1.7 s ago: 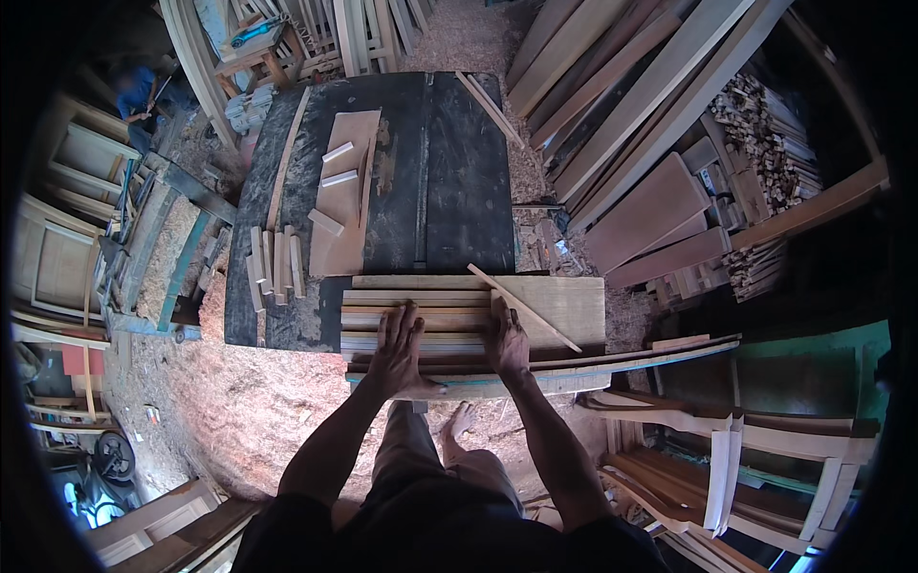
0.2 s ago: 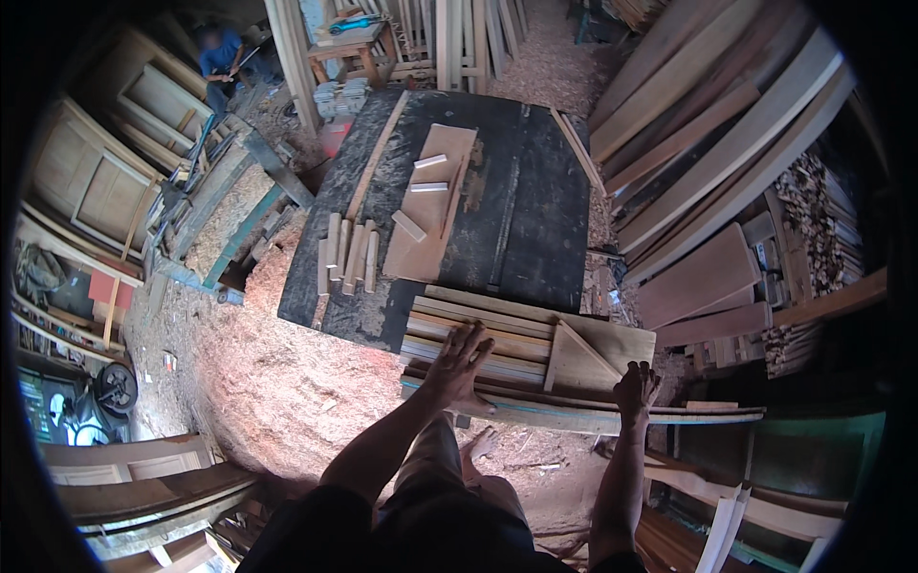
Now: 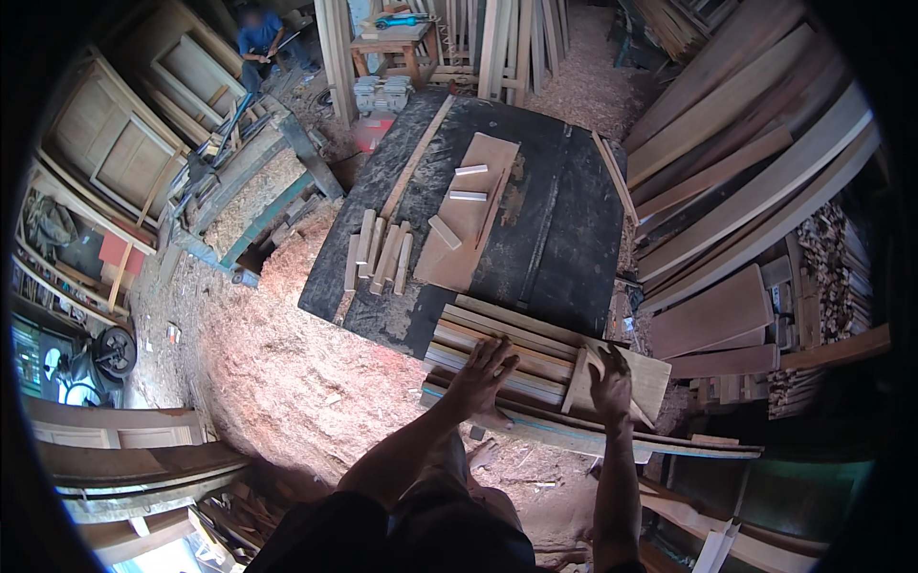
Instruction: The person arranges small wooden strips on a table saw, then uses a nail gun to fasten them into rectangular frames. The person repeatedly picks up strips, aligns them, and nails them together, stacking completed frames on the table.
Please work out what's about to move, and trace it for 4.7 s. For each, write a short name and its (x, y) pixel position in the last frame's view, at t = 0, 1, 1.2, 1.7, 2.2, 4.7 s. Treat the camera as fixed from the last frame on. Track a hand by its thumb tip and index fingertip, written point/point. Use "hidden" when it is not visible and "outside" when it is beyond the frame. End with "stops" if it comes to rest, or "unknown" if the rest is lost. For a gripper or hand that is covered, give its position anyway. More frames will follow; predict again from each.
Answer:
wooden crosscut sled with long fence: (551, 377) (557, 340) (561, 325) (565, 300) (567, 289) (578, 256)
three-pronged wooden frame: (516, 364) (524, 326) (528, 311) (535, 289) (536, 280) (546, 246)
bunch of short wooden strips: (499, 365) (507, 328) (511, 313) (519, 291) (521, 282) (530, 247)
left hand: (508, 421)/(516, 357) (522, 384)/(530, 319) (527, 370)/(535, 304) (537, 348)/(541, 284) (540, 341)/(545, 275) (549, 303)/(550, 239)
right hand: (587, 368)/(598, 350) (543, 330)/(554, 301) (542, 326)/(556, 290) (548, 304)/(562, 269) (549, 294)/(564, 259) (557, 260)/(571, 230)

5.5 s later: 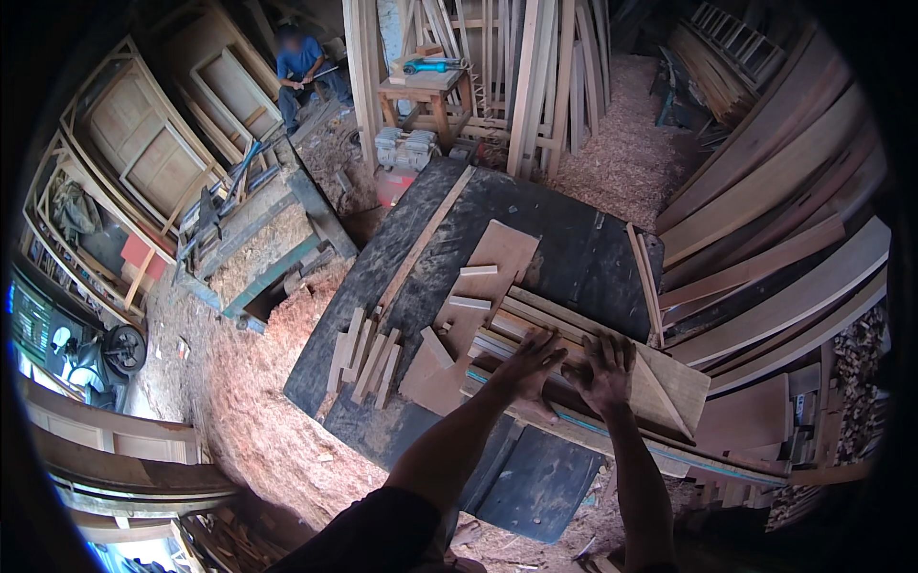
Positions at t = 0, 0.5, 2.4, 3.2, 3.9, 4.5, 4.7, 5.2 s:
wooden crosscut sled with long fence: (591, 370) (594, 361) (593, 357) (551, 480) (543, 500) stops
three-pronged wooden frame: (556, 354) (561, 347) (559, 343) (491, 459) (495, 473) stops
bunch of short wooden strips: (539, 354) (544, 347) (544, 342) (478, 465) (487, 479) (495, 485) stops
single long wooden strip: (664, 394) (664, 394) (664, 394) (664, 394) (703, 538) (704, 375) (681, 287) hidden
left hand: (549, 418)/(564, 348) (553, 410)/(568, 340) (555, 403)/(569, 335) (470, 515)/(495, 456) (446, 528)/(474, 469) outside outside/(472, 566) (482, 568)/(471, 559)
right hand: (566, 371)/(588, 338) (570, 362)/(592, 329) (566, 370)/(592, 323) (490, 488)/(529, 443) (595, 532)/(605, 513) (670, 399)/(679, 393) (657, 316)/(670, 312) (637, 322)/(643, 321)

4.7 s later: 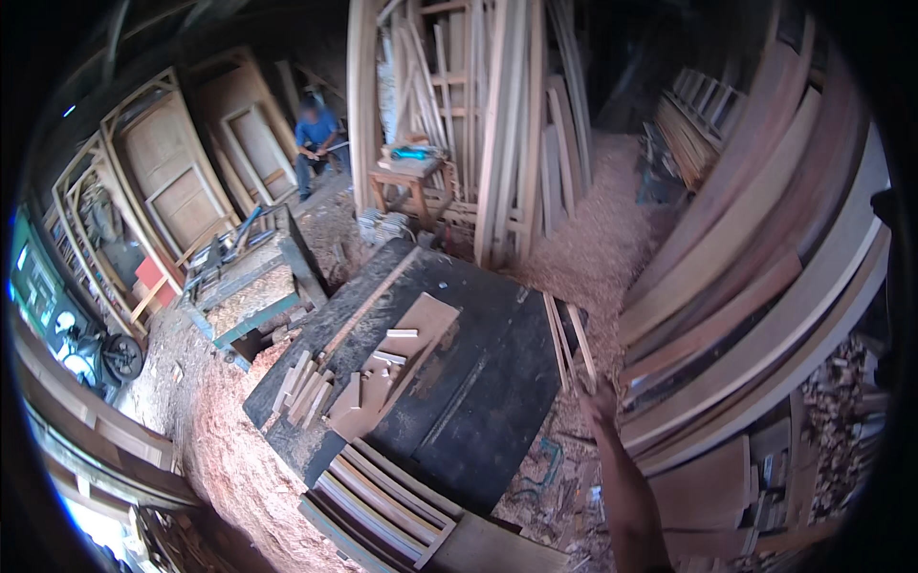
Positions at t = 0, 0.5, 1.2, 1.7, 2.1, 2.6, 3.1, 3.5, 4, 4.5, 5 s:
three-pronged wooden frame: (399, 504) (399, 504) (399, 504) (398, 505) (433, 515) (456, 533) outside outside outside outside outside
bundle of long wooden strips: (559, 341) (565, 356) outside outside (262, 556) (280, 536) (385, 520) (425, 504) (418, 511) (405, 537) outside
left hand: outside outside outside outside (290, 560)/(288, 556) (308, 545)/(306, 540) (389, 524)/(396, 506) (423, 518)/(439, 491) (417, 522)/(430, 497) (396, 546)/(391, 528) outside
right hand: (573, 383)/(593, 380) (558, 390)/(568, 390) outside (441, 530)/(470, 520) (476, 535)/(501, 523) (514, 561)/(512, 558) outside outside outside outside outside

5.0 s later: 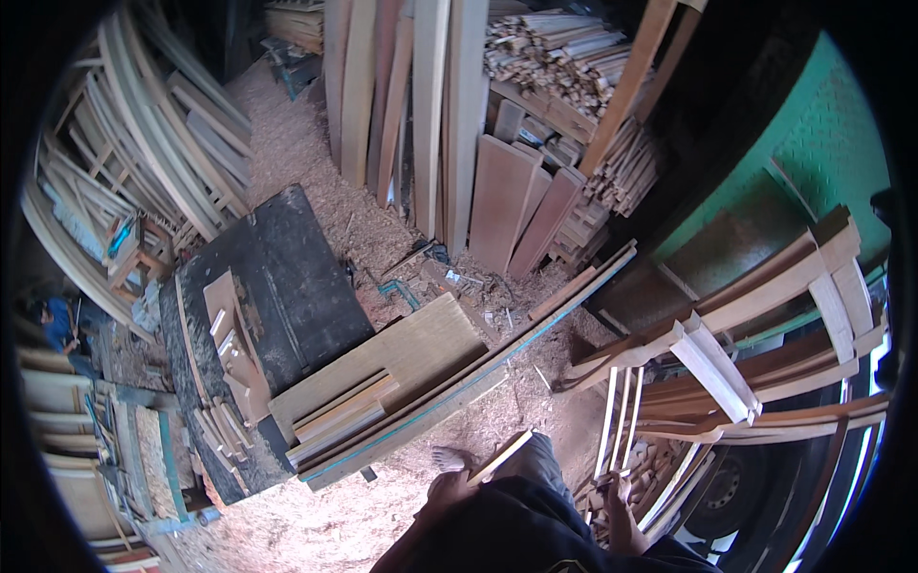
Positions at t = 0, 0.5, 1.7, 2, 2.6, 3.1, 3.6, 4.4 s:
three-pronged wooden frame: (620, 433) (531, 411) (490, 306) (489, 305) (528, 385) (428, 474) (281, 566) (172, 351)
bundle of long wooden strips: (485, 470) (478, 379) (388, 260) (402, 264) (475, 391) (410, 544) outside outside
left hand: (480, 481)/(474, 473) (488, 383)/(481, 382) (392, 267)/(385, 262) (404, 274)/(394, 272) (474, 395)/(469, 392) (422, 551)/(414, 549) outside outside
right hand: (613, 471)/(607, 475) (544, 438)/(555, 439) (505, 331)/(502, 332) (496, 324)/(498, 328) (535, 392)/(538, 392) (498, 481)/(504, 466) (311, 539)/(310, 526) (190, 366)/(194, 369)

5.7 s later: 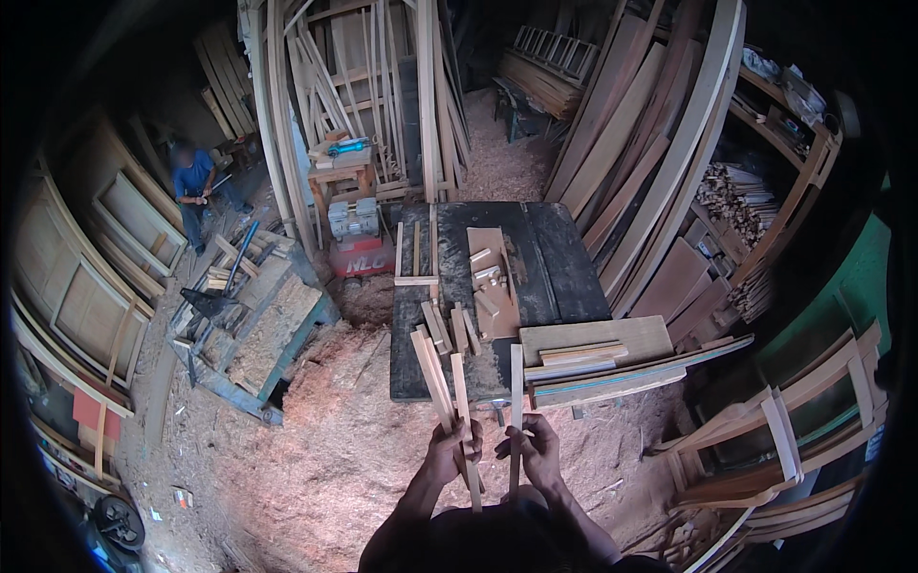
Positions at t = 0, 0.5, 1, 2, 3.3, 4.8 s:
bundle of long wooden strips: (452, 408) (571, 381) (596, 374) (578, 384) (572, 402) (553, 398)
left hand: (461, 420)/(471, 416) (580, 391)/(586, 383) (604, 367)/(608, 368) (581, 375)/(588, 379) (571, 421)/(567, 398) (560, 401)/(554, 399)
right hand: (513, 428)/(514, 423) (644, 379)/(642, 377) (645, 360)/(642, 358) (605, 392)/(598, 384) (590, 433)/(586, 422) (564, 429)/(557, 418)

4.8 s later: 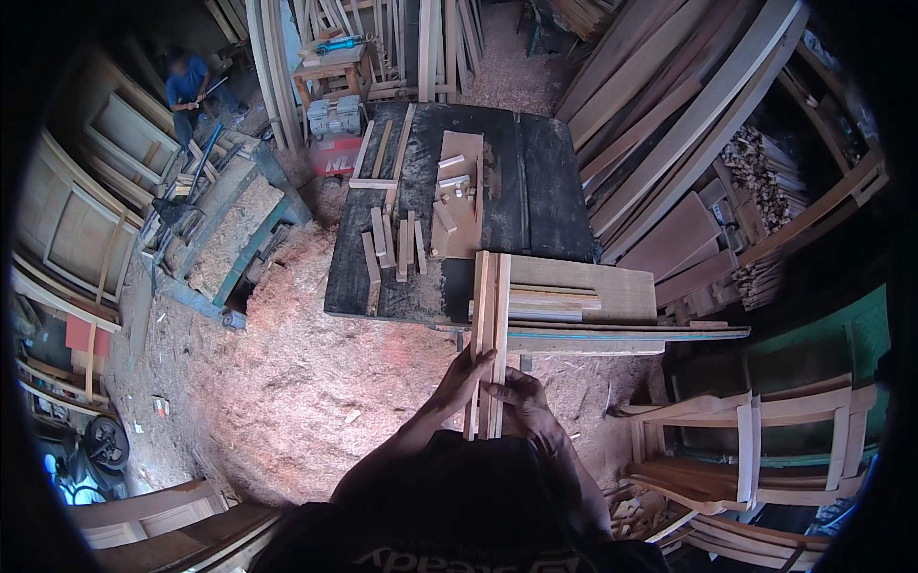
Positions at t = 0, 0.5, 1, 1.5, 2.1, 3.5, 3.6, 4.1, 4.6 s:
bunch of short wooden strips: (545, 302) (545, 302) (545, 302) (545, 302) (540, 307) (609, 313) stops
bundle of long wooden strips: (488, 345) (480, 362) (468, 322) (505, 302) (418, 333) (463, 310) (490, 308) (502, 305) (517, 312)
left hand: (493, 351)/(493, 344) (477, 370)/(489, 360) (483, 338)/(484, 334) (526, 300)/(527, 302) (427, 325)/(426, 327) (448, 294)/(459, 287) (474, 290)/(483, 284) (489, 286)/(490, 288) (433, 305)/(418, 303)
right hand: (490, 387)/(487, 371) (482, 405)/(478, 388) (498, 390)/(507, 367) (556, 351)/(553, 315) (528, 322)/(535, 284) (601, 325)/(597, 294) (592, 321)/(591, 287) (537, 321)/(539, 310) (541, 321)/(535, 304)

